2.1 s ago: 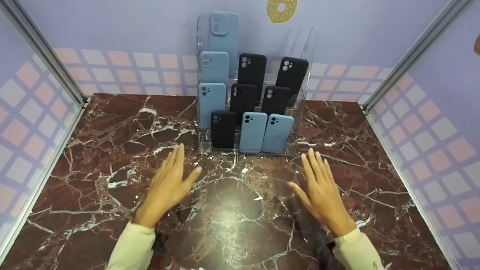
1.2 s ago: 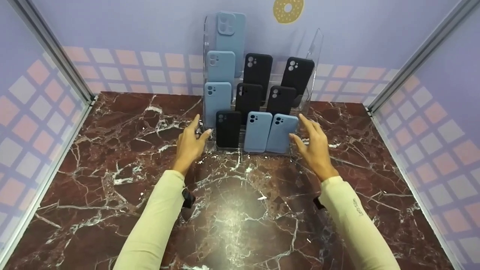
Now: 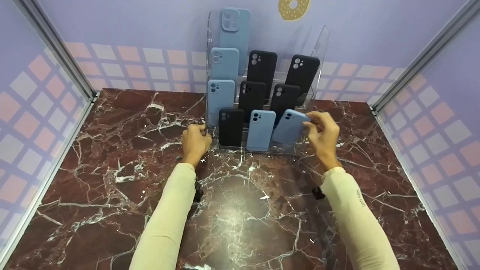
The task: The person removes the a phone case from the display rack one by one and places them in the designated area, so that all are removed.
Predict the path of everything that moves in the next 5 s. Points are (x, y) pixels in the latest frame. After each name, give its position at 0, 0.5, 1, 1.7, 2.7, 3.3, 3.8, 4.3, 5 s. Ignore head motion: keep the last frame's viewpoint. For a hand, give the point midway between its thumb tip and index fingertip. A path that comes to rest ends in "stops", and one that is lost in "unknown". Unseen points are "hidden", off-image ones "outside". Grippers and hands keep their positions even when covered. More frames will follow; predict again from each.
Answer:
blue phone case: (290, 127) (288, 138) (251, 178) (229, 180) stops
right hand: (304, 115) (301, 124) (259, 155) (235, 156) (236, 156) (254, 133) (269, 112) (270, 113) (275, 110)

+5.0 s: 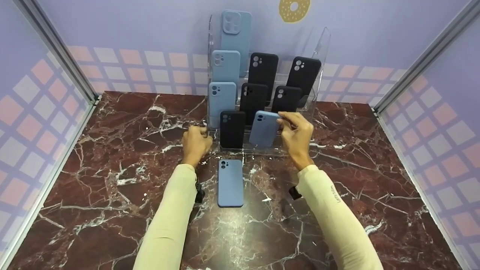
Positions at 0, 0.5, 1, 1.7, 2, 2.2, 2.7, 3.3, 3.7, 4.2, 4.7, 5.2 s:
blue phone case: (265, 129) (269, 137) (264, 167) (259, 180) (258, 181) stops
right hand: (276, 112) (282, 119) (272, 143) (264, 153) (261, 155) (259, 156) (259, 157) (261, 157) (255, 148) (245, 123) (240, 113) (240, 117)

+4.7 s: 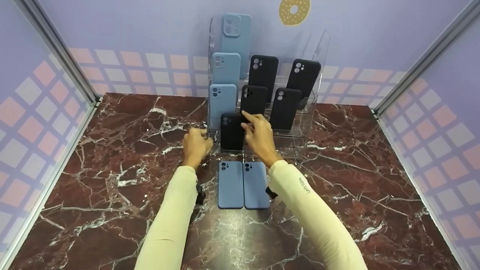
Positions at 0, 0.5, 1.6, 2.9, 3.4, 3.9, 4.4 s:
black phone case: (233, 132) (233, 135) (260, 141) (285, 180) (281, 183) stops
right hand: (240, 115) (240, 118) (274, 124) (292, 154) (285, 158) stops

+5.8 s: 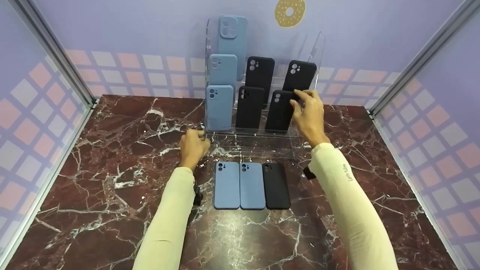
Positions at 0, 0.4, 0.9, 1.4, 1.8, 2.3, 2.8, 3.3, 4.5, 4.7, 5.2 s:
black phone case: (280, 111) (281, 113) (286, 108) (297, 129) (305, 155) (305, 174) (302, 182) (300, 185) stops
right hand: (291, 92) (293, 95) (301, 91) (310, 109) (315, 133) (311, 149) (306, 157) (301, 160) (287, 137) (275, 125) (257, 101)

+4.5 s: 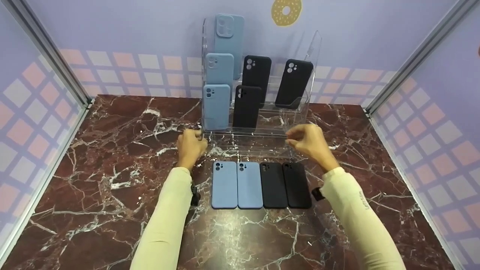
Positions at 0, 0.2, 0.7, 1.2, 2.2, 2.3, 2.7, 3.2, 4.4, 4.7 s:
black phone case: (247, 106) (247, 106) (247, 106) (247, 107) (250, 107) (252, 105) (269, 126) (318, 150) (323, 181) (321, 183)
right hand: (284, 136) (272, 124) (254, 100) (255, 92) (262, 91) (264, 89) (282, 108) (328, 129) (325, 155) (322, 158)

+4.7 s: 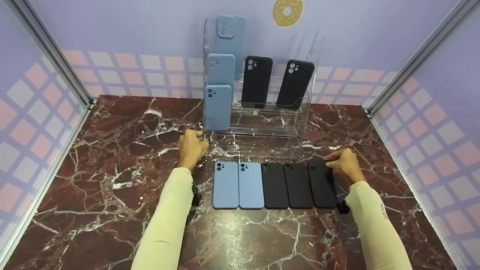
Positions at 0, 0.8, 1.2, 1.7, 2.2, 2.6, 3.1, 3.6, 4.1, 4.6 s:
blue phone case: (217, 107) (217, 107) (217, 107) (217, 107) (217, 107) (217, 107) (217, 110) (217, 114) (222, 107) (269, 140)
right hand: (323, 159) (322, 161) (316, 157) (276, 145) (235, 118) (222, 102) (222, 93) (226, 97) (236, 92) (281, 121)

